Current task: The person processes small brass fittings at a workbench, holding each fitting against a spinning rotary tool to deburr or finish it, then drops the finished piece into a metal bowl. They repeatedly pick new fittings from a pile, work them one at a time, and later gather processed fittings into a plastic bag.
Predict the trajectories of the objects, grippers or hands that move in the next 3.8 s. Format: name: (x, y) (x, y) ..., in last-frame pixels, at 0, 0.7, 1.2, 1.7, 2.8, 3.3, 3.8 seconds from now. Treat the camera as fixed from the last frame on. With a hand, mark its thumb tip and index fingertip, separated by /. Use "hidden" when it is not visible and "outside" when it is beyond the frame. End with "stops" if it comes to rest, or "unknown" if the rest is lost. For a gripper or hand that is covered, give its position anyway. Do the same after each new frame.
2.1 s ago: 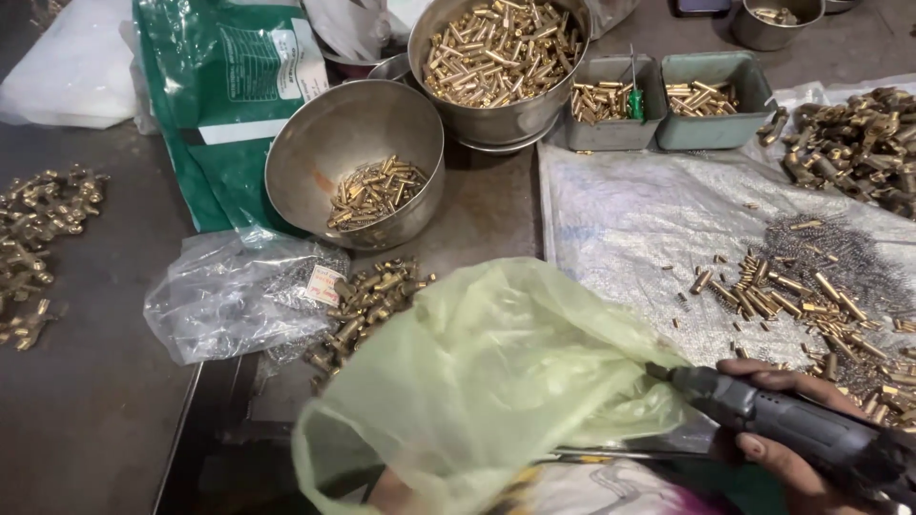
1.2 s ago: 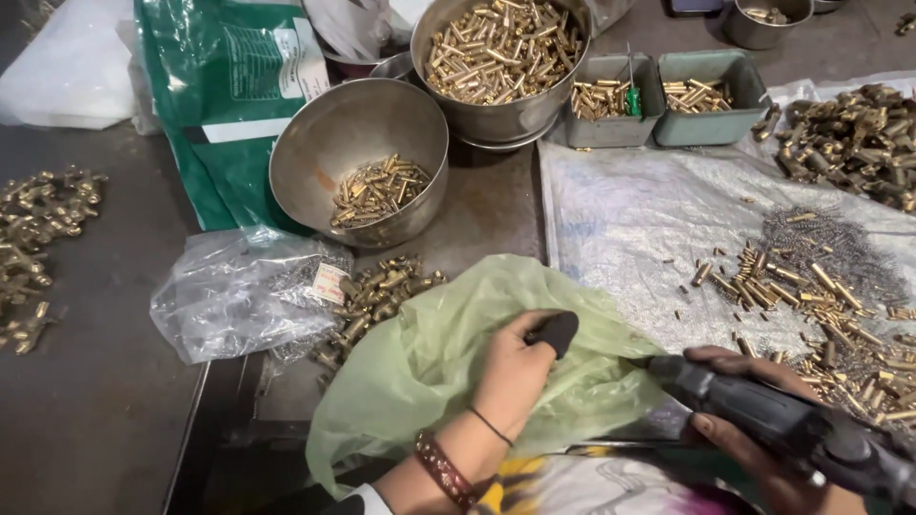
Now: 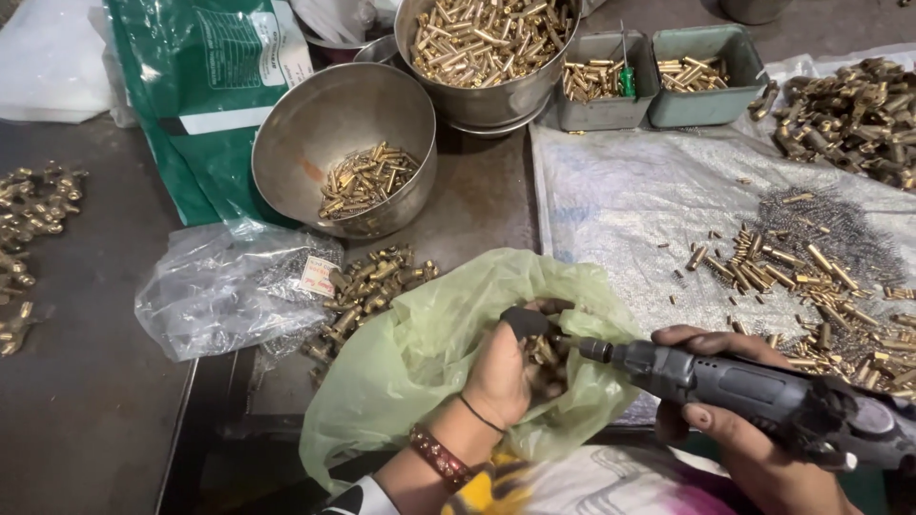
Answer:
black electric rotary tool: (744, 389) (734, 389) (748, 408) (743, 424) (763, 410) (758, 404) (758, 400)
small brass fitting: (541, 352) (534, 354) (538, 354) (541, 358) (353, 189) hidden hidden
left hand: (534, 311)/(564, 310) (534, 312)/(567, 321) (540, 314)/(573, 324) (548, 319)/(580, 327) (332, 150)/(356, 149) (353, 170)/(339, 173) (348, 176)/(336, 177)
right hand: (689, 415)/(693, 351) (706, 419)/(695, 351) (698, 438)/(695, 369) (689, 453)/(686, 389) (697, 417)/(692, 377) (696, 413)/(689, 370) (699, 415)/(697, 368)

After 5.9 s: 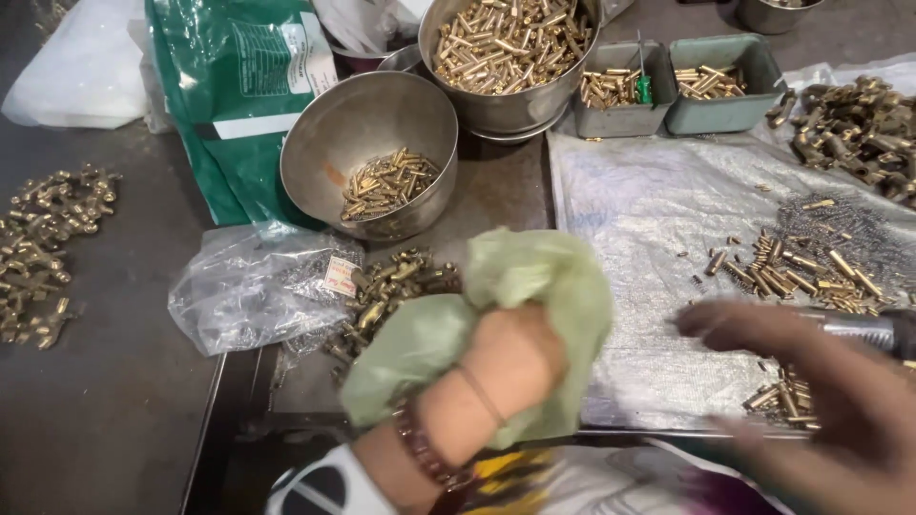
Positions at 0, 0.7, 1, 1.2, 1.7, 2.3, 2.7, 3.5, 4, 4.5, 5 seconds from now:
light green plastic bag: (494, 329) (516, 328) (493, 339) (486, 341) (471, 343) (476, 348) (471, 327) (455, 321) (453, 322) (449, 325) (459, 326)
left hand: (556, 349)/(555, 338) (491, 278)/(511, 257) (466, 273)/(481, 253) (445, 290)/(461, 262) (427, 294)/(441, 270) (421, 300)/(435, 275) (456, 396)/(461, 284) (501, 410)/(518, 348) (511, 411)/(527, 369) (514, 421)/(513, 399) (506, 419)/(507, 400)
right hand: (728, 401)/(729, 345) (586, 354)/(561, 327) (557, 367)/(542, 343) (540, 355)/(530, 324) (506, 334)/(501, 318) (512, 335)/(502, 318) (518, 325)/(524, 307) (554, 356)/(549, 338) (548, 346)/(536, 333) (545, 379)/(531, 363) (552, 365)/(548, 353)

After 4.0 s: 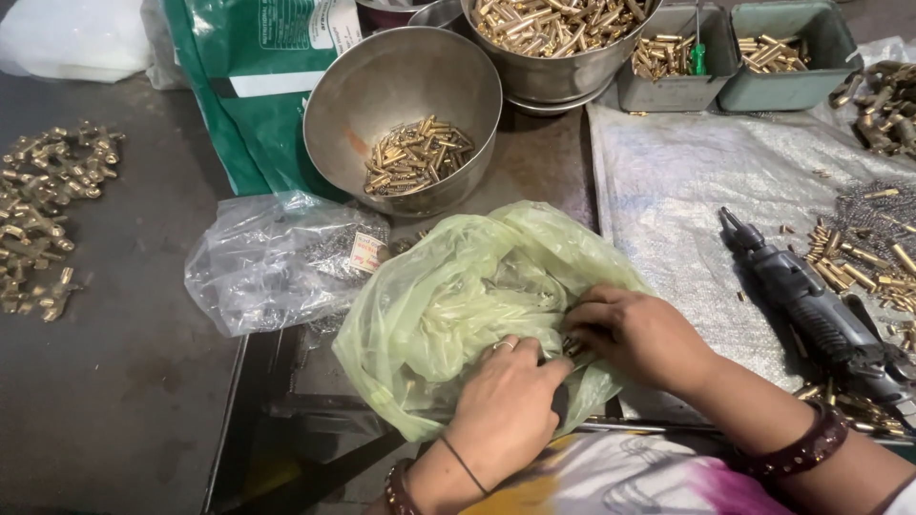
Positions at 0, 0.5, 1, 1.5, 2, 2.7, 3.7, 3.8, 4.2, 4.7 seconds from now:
light green plastic bag: (479, 312) (475, 314) (485, 315) (544, 318) (573, 315) (601, 310) (573, 212) (567, 208) (567, 218) (566, 209)
left hand: (543, 409)/(560, 365) (546, 419)/(544, 396) (541, 419)/(540, 398) (487, 366)/(449, 272) (532, 382)/(549, 315) (544, 354)/(551, 313) (535, 274)/(526, 187) (556, 276)/(566, 199) (536, 231)/(534, 184) (538, 214)/(508, 163)
right hand: (581, 340)/(569, 326) (578, 376)/(562, 358) (583, 360)/(579, 346) (586, 359)/(579, 340) (572, 262)/(561, 238) (625, 342)/(607, 284) (641, 201)/(608, 141) (604, 203)/(597, 139) (589, 194)/(603, 136) (590, 194)/(571, 133)

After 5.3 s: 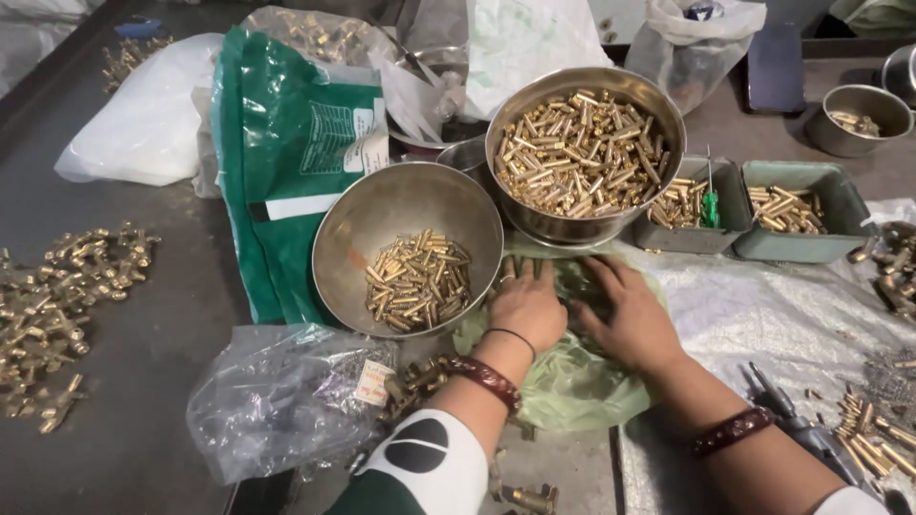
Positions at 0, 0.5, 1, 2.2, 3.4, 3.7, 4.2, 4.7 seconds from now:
light green plastic bag: (570, 346) (577, 333) (556, 329) (582, 344) (590, 383) (594, 371) (577, 376) (549, 460)
handful of brass fittings: hidden hidden hidden (468, 436) (530, 356) (598, 339) (559, 345) (559, 345)
left hand: (559, 306)/(546, 257) (552, 288)/(550, 258) (450, 451)/(468, 374) (461, 471)/(467, 375) (542, 377)/(554, 302) (578, 358)/(596, 295) (433, 494)/(436, 405) (478, 393)/(481, 336)
right hand: (577, 311)/(589, 256) (590, 293)/(596, 250) (588, 367)/(579, 332) (620, 426)/(605, 395) (627, 433)/(610, 400) (628, 434)/(613, 400) (621, 435)/(610, 389) outside/(512, 507)

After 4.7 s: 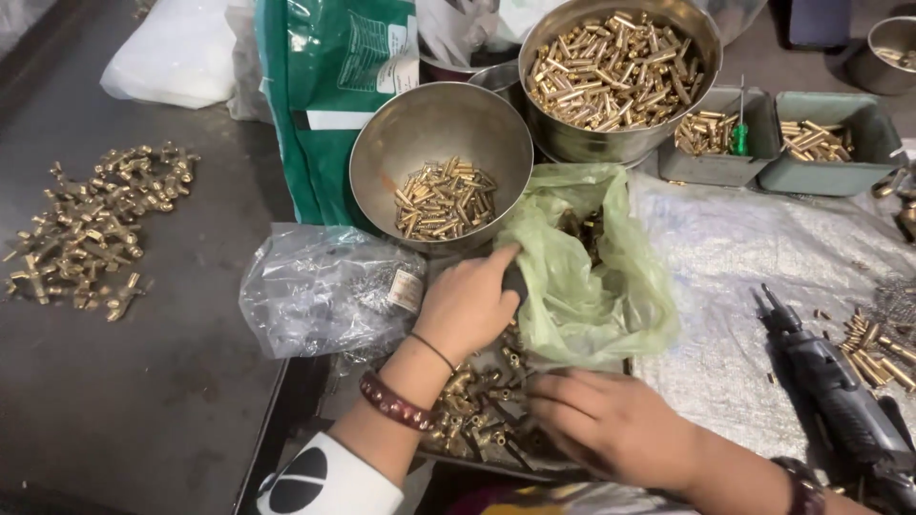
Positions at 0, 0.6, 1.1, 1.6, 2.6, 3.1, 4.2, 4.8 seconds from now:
double handful of brass fittings: hidden (503, 334) (505, 369) (515, 367) (576, 232) (572, 258) (569, 240) (569, 240)
double handful of brass fittings: (479, 415) (479, 415) (479, 415) (479, 415) (479, 415) (479, 415) (519, 412) (507, 384)
left hand: (506, 294)/(510, 246) (482, 352)/(490, 305) (446, 428)/(482, 328) (480, 412)/(496, 324) (559, 260)/(565, 193) (483, 293)/(494, 259) (509, 466)/(505, 355) (496, 426)/(486, 329)
right hand: (555, 422)/(534, 382) (509, 362)/(507, 308) (566, 460)/(522, 342) (549, 398)/(526, 314) (605, 279)/(598, 181) (615, 270)/(595, 226) (587, 467)/(550, 358) (553, 433)/(516, 333)

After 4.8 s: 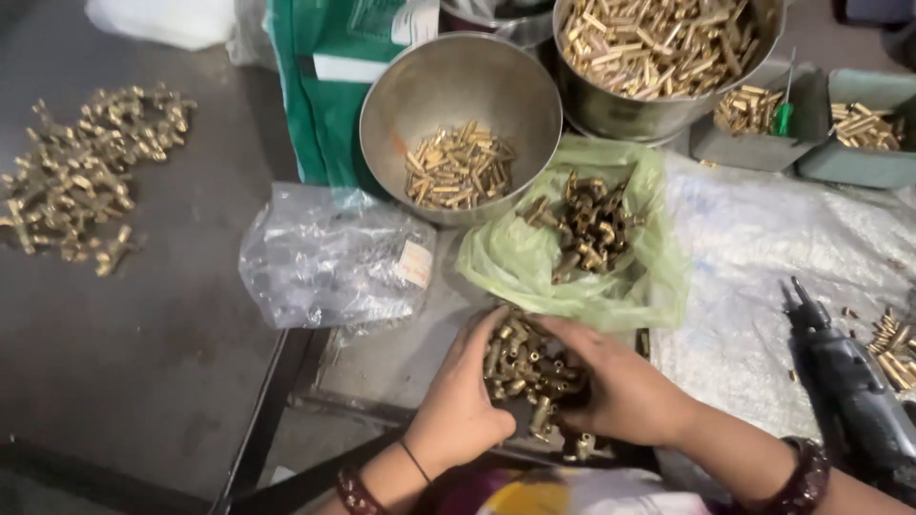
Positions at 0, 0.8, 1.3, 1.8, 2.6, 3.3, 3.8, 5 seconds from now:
light green plastic bag: (580, 240) (580, 240) (580, 240) (580, 240) (580, 240) (580, 240) (580, 240) (594, 293)
double handful of brass fittings: (532, 369) (567, 331) (595, 243) (601, 243) (601, 243) (601, 243) (601, 243) (609, 284)
few brass fittings: hidden (619, 434) (619, 434) (605, 407) (609, 400) (569, 331) (569, 308) hidden
few brass fittings: hidden hidden (500, 419) (500, 419) (500, 419) (500, 419) (536, 413) hidden
left hand: (510, 408)/(505, 309) (529, 349)/(543, 273) (541, 260)/(557, 228) (524, 339)/(528, 283) (473, 366)/(483, 318) (458, 405)/(481, 344) (492, 415)/(505, 359) (455, 354)/(462, 325)
right hand: (568, 419)/(535, 315) (596, 390)/(573, 274) (655, 267)/(628, 215) (599, 449)/(585, 399) (615, 430)/(597, 409) (584, 393)/(561, 334) (561, 441)/(545, 409) (718, 369)/(709, 358)

